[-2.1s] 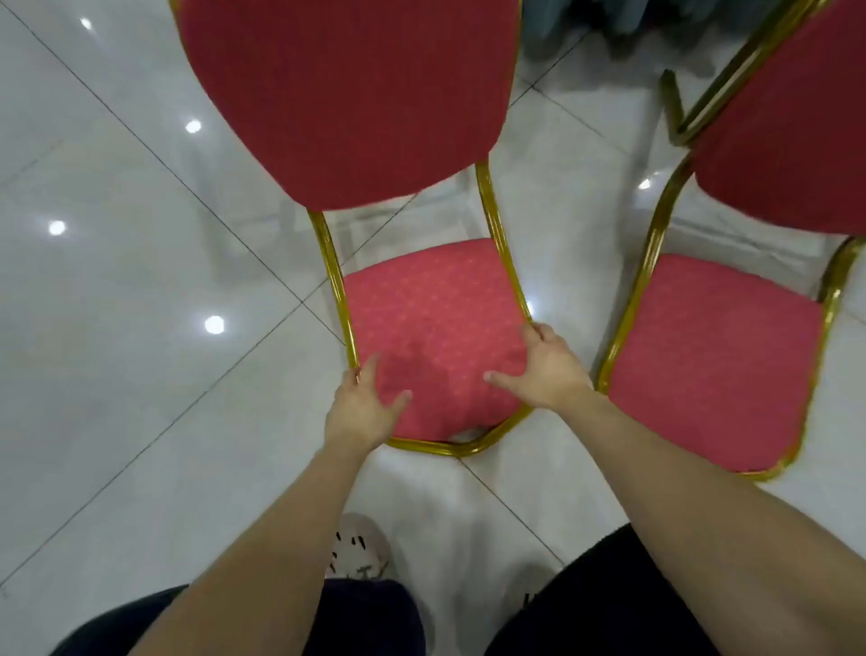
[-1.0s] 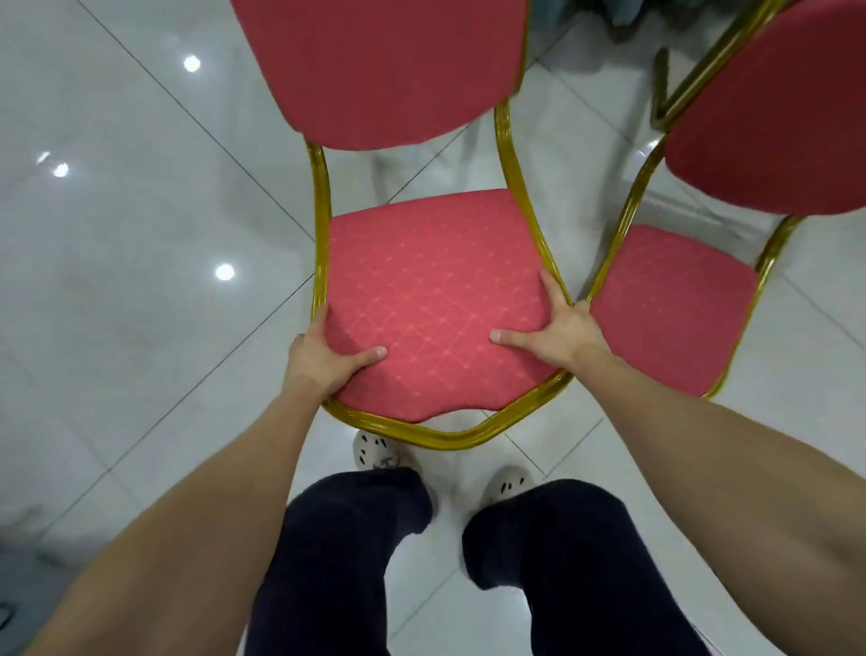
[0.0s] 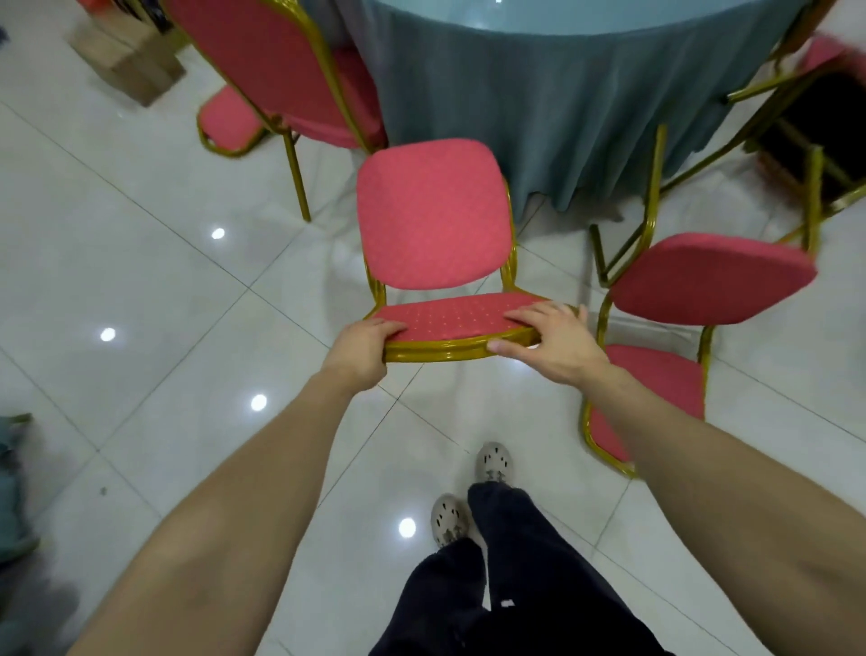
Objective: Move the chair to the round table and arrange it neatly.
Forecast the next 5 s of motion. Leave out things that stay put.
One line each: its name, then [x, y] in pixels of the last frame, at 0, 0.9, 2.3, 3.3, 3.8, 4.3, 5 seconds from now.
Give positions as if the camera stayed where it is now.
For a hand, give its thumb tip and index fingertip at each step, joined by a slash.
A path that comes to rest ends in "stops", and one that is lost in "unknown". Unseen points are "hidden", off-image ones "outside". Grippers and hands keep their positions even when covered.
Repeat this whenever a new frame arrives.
red chair with gold frame: [440, 257] [422, 177] [423, 257] [459, 153] [442, 214] stops
left hand: [374, 360]/[403, 324] [352, 220]/[366, 216] [332, 284]/[346, 284] [452, 164]/[466, 125] [617, 275]/[627, 258] [717, 422]/[713, 391] [731, 428]/[705, 409]
right hand: [492, 340]/[508, 318] [474, 213]/[480, 212] [472, 314]/[476, 307] [521, 216]/[544, 189] [681, 377]/[708, 366] [811, 496]/[843, 482] [803, 452]/[820, 436]

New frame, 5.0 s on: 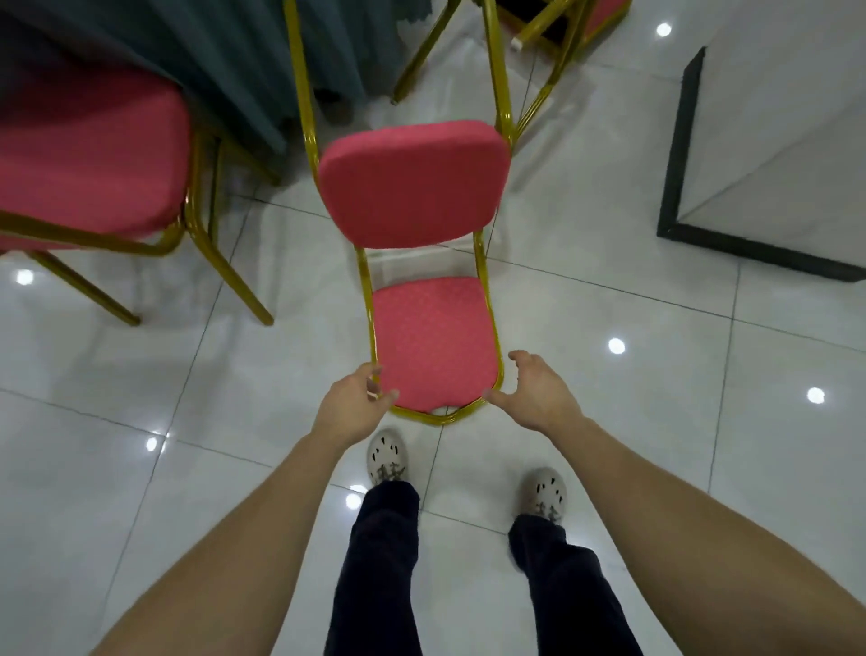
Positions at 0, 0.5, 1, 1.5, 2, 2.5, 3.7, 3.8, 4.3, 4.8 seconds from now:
red chair with gold frame: [422, 237] [423, 272] [429, 281] [437, 252] [404, 117] [365, 53] [350, 60] stops
left hand: [399, 389]/[384, 369] [420, 369]/[376, 357] [426, 386]/[380, 359] [429, 408]/[382, 385] [408, 247]/[369, 217] outside outside outside outside outside
right hand: [480, 389]/[513, 355] [465, 366]/[499, 346] [478, 374]/[509, 347] [563, 372]/[590, 337] [591, 212]/[593, 143] outside outside outside outside outside

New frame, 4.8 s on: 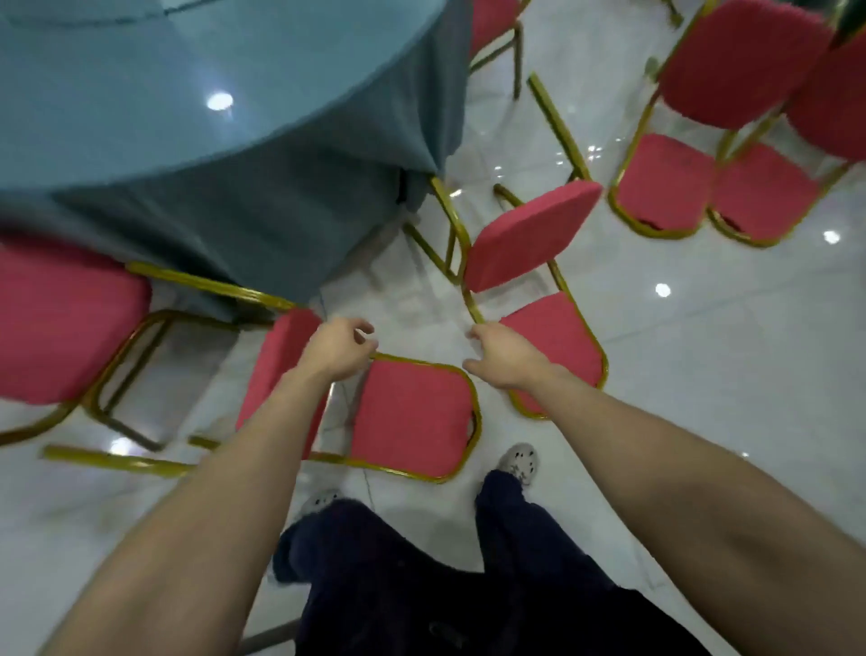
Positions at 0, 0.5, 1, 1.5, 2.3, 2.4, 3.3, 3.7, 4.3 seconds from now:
red chair with gold frame: [338, 406] [338, 406] [338, 406] [375, 412] [448, 422] [462, 428] [389, 395] [348, 352] [300, 306]
left hand: [373, 343]/[372, 336] [453, 451]/[439, 447] [474, 451]/[449, 464] [437, 442]/[402, 473] [545, 487]/[488, 517] [563, 505]/[503, 537] [474, 556]/[466, 528] [342, 490]/[355, 470] [320, 408]/[284, 371]
right hand: [464, 360]/[471, 332] [514, 412]/[502, 386] [483, 407]/[473, 379] [439, 401]/[430, 362] [546, 422]/[545, 377] [567, 430]/[566, 384] [569, 433]/[542, 408] [467, 362]/[469, 360] [401, 341]/[386, 303]

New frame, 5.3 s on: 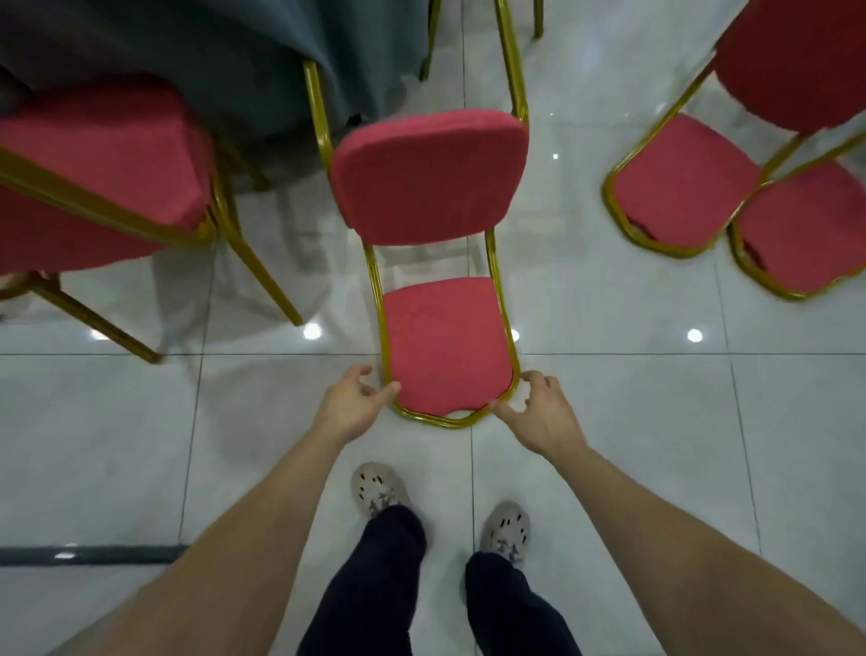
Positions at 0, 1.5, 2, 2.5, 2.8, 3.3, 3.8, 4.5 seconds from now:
red chair with gold frame: [433, 237] [484, 245] [459, 23] outside outside outside [368, 176] [368, 176]
left hand: [401, 382]/[373, 371] [429, 420]/[418, 385] [435, 47]/[370, 98] outside outside outside outside outside
right hand: [487, 400]/[522, 378] [612, 360]/[636, 334] outside/[657, 25] outside outside outside outside outside

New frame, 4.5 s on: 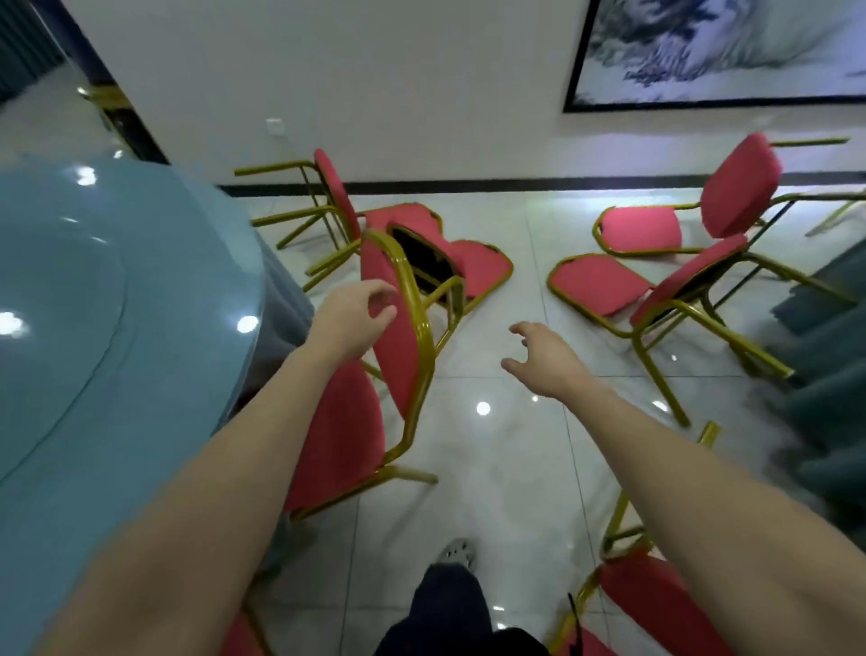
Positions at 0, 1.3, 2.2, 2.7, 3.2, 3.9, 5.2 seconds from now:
red chair with gold frame: [447, 268] [447, 268] [447, 268] [447, 268] [447, 268] [455, 270] [407, 152]
left hand: [394, 309]/[396, 295] [462, 117]/[454, 119] [423, 108]/[417, 115] [478, 141]/[474, 150] [497, 222]/[498, 237] [499, 257]/[505, 279] [462, 158]/[463, 156]
right hand: [503, 360]/[515, 327] [509, 106]/[506, 98] [439, 99]/[424, 103] [468, 130]/[452, 140] [478, 210]/[461, 216] [471, 242]/[449, 245] [436, 119]/[419, 114]

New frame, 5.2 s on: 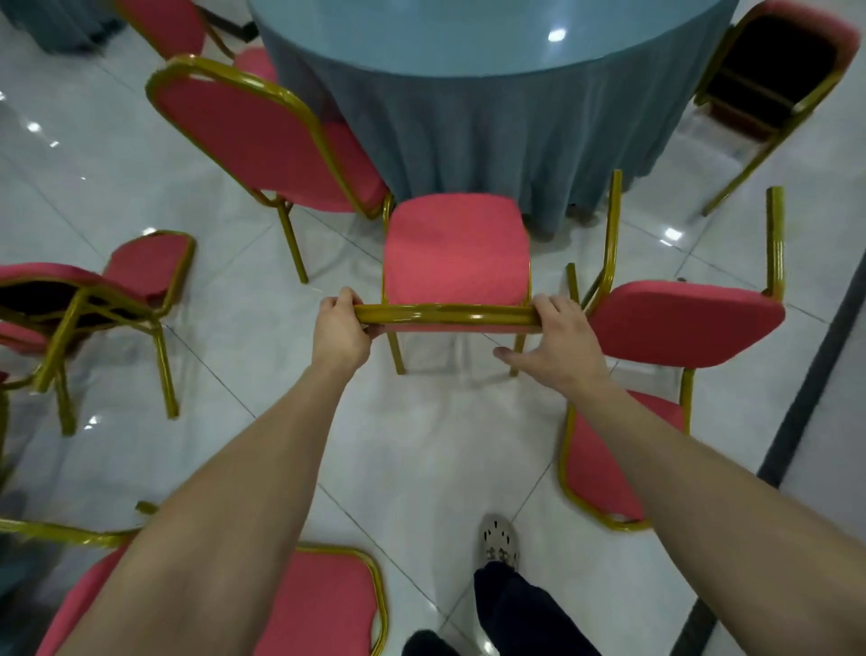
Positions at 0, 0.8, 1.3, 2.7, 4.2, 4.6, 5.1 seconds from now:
red chair with gold frame: [456, 264] [461, 188] [487, 190] stops
red chair with gold frame: [663, 352] [663, 352] [663, 352] [622, 382] [719, 148] [729, 123] [750, 124]
left hand: [377, 326]/[360, 313] [397, 169]/[376, 142] [479, 245]/[453, 249] [592, 462]/[558, 448] [741, 149]/[745, 141] [759, 111]/[755, 105] [788, 120]/[788, 114]
right hand: [497, 344]/[532, 323] [510, 177]/[530, 148] [574, 271]/[608, 261] [660, 491]/[685, 498] outside outside outside

